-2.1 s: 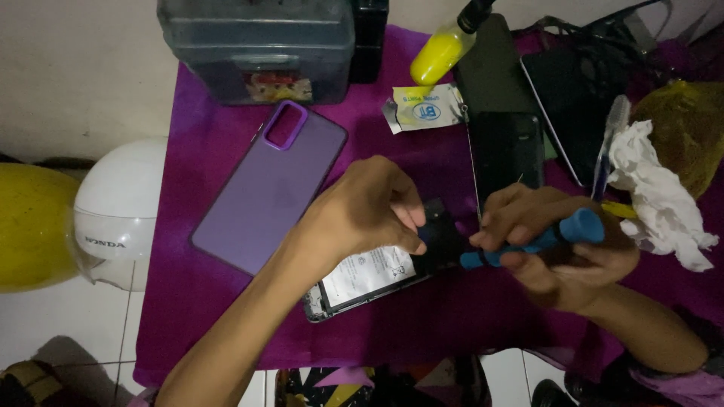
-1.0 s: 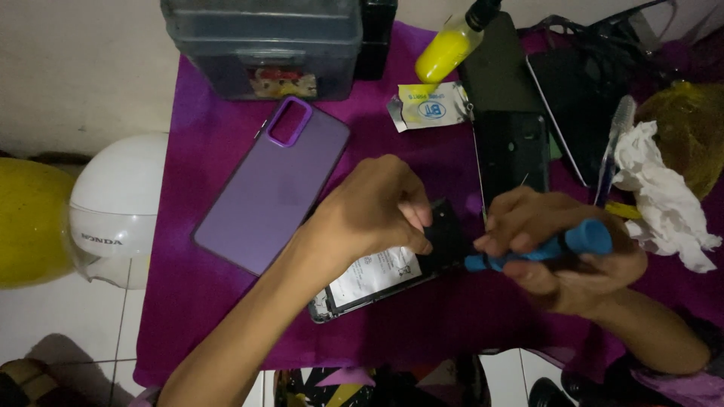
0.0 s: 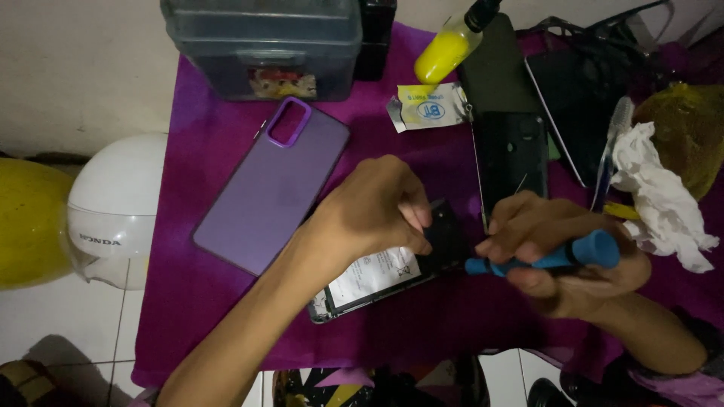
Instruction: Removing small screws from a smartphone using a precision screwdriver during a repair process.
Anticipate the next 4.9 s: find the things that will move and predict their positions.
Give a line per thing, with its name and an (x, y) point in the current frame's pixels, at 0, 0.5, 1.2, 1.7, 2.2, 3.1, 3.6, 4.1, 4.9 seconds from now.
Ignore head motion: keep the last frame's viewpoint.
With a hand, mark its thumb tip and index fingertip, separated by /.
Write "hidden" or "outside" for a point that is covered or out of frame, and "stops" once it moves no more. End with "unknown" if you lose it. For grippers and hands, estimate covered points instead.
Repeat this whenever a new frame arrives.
blue precision screwdriver: (532, 259) (533, 268) (535, 278) (528, 259) (523, 257) (501, 258) (501, 263) (504, 253) (501, 256)
opened smartphone with exposed battery: (386, 263) (386, 264) (386, 264) (377, 283) (388, 264) (388, 269) stops
left hand: (430, 253)/(427, 232) (430, 254)/(427, 233) (429, 252)/(425, 232) (466, 279)/(450, 264) (454, 276)/(442, 266) (460, 275)/(446, 265) (462, 279)/(463, 266) (470, 283)/(466, 269) (469, 276)/(462, 277)
right hand: (513, 267)/(610, 269) (510, 281)/(540, 269) (507, 298)/(525, 277) (484, 284)/(506, 254) (550, 246)/(469, 272) (488, 292)/(473, 239) (515, 279)/(497, 256) (501, 278)/(537, 258) (509, 263)/(471, 232)

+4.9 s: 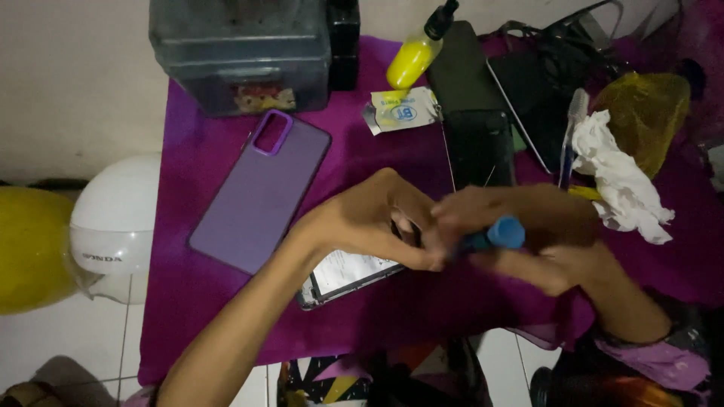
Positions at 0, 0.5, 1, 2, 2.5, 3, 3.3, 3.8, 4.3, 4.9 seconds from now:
blue precision screwdriver: (475, 242) (479, 241) (464, 237) (458, 239) (460, 238) (454, 243) (456, 242) (472, 245) (484, 247) (597, 189)
left hand: (442, 259)/(437, 260) (440, 263)/(423, 257) (440, 266)/(437, 245) (438, 270)/(424, 258) (439, 268)/(429, 249) (431, 272)/(427, 250) (406, 264)/(406, 220) (401, 248)/(341, 217) (405, 239)/(355, 223) (412, 246)/(352, 226)
right hand: (483, 247)/(446, 222) (480, 251)/(441, 245) (452, 267)/(452, 235) (428, 270)/(435, 243) (418, 270)/(439, 252) (436, 273)/(422, 238) (434, 274)/(434, 245) (434, 266)/(455, 248) (508, 247)/(465, 253) (596, 205)/(593, 176)

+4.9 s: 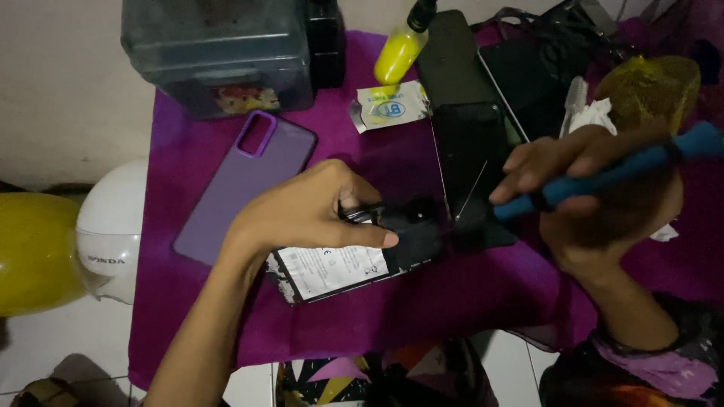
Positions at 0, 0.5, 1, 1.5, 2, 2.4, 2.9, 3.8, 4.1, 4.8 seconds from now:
blue precision screwdriver: (583, 183) (566, 209) (536, 189) (525, 174) (517, 175) (513, 175) (563, 158) (489, 141) (480, 141) (502, 132)
left hand: (396, 243)/(333, 224) (398, 242)/(331, 220) (394, 240)/(346, 229) (391, 234)/(357, 245) (393, 236)/(366, 250) (392, 236)/(363, 247) (393, 237)/(358, 244) (397, 236)/(342, 223) (399, 231)/(359, 223) (405, 218)/(418, 174)
right hand: (580, 201)/(579, 170) (566, 229)/(550, 203) (495, 209)/(518, 189) (486, 191)/(512, 177) (480, 189)/(502, 178) (478, 192)/(500, 178) (517, 167)/(545, 152) (491, 117)/(500, 122) (483, 116)/(485, 126) (509, 114)/(507, 117)

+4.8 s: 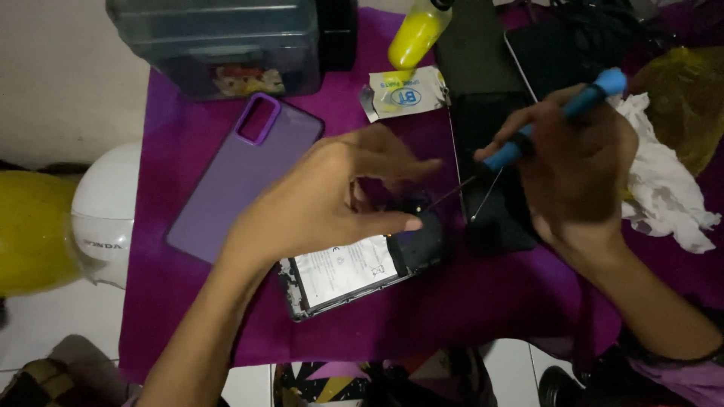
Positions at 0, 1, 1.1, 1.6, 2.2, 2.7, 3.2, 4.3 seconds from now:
blue precision screwdriver: (529, 136) (588, 156) (601, 175) (593, 242) (600, 242) (611, 231) (601, 271) (616, 245)
left hand: (416, 227)/(432, 179) (439, 215)/(427, 210) (437, 211)/(426, 208) (433, 211)/(421, 213) (451, 231)/(440, 228) (439, 184)/(446, 214) (443, 182)/(450, 209) (453, 223)/(449, 212)
right hand: (541, 115)/(536, 117) (617, 155)/(601, 130) (662, 197)/(626, 159) (629, 259)/(583, 210) (679, 274)/(647, 233) (683, 261)/(649, 222) (581, 287)/(601, 250) (652, 229)/(604, 212)

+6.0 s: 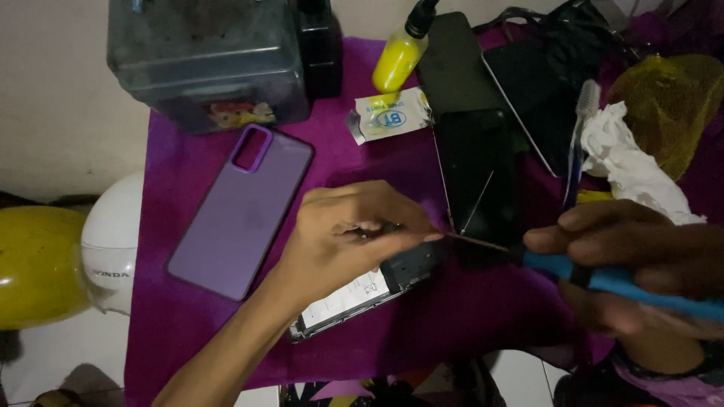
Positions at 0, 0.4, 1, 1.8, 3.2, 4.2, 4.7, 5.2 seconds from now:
blue precision screwdriver: (594, 279) (589, 256) (586, 226) (572, 259) (542, 262) (561, 270) (538, 278) (531, 288)
opened smartphone with exposed battery: (363, 286) (363, 286) (357, 274) (372, 258) (371, 262) (370, 266) stops
left hand: (434, 243)/(423, 233) (429, 232)/(425, 220) (376, 278)/(362, 234) (405, 245)/(395, 205) (393, 243)/(353, 262) (394, 247)/(358, 264) (394, 249)/(355, 266) (390, 248)/(345, 256)
right hand: (616, 291)/(572, 254) (597, 280)/(645, 283) (660, 236)/(565, 209) (660, 293)/(570, 245) (514, 268)/(534, 246) (539, 292)/(591, 282) (500, 298)/(544, 268) (500, 319)/(513, 275)

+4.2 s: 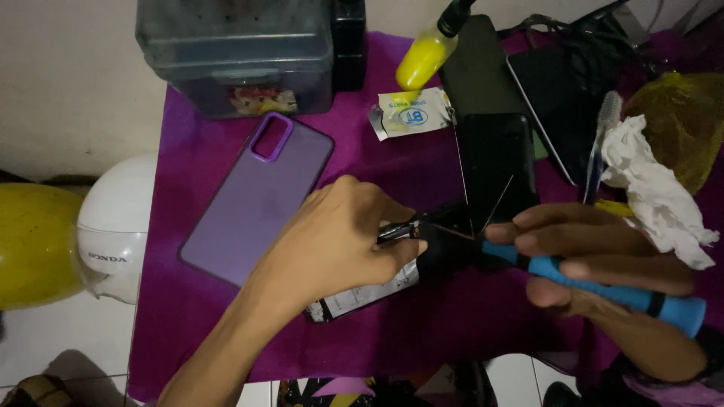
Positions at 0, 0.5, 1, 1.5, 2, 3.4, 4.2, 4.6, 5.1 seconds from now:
blue precision screwdriver: (569, 277) (563, 282) (552, 292) (558, 293) (555, 292) (491, 192) (455, 190) (438, 190) (419, 199)
opened smartphone with exposed battery: (390, 262) (389, 264) (388, 264) (387, 266) (386, 266) (377, 272) (375, 274) stops
left hand: (414, 244)/(379, 259) (413, 246)/(375, 262) (409, 245)/(366, 251) (408, 246)/(383, 261) (409, 247)/(389, 263) (406, 244)/(391, 224) (389, 231)/(399, 211) (426, 230)/(420, 217) (423, 234)/(417, 220)
right hand: (544, 298)/(599, 290) (520, 300)/(572, 272) (516, 321)/(538, 278) (530, 320)/(541, 280) (528, 320)/(529, 270) (444, 218)/(460, 193) (418, 218)/(442, 196) (409, 222)/(438, 170) (395, 224)/(420, 191)

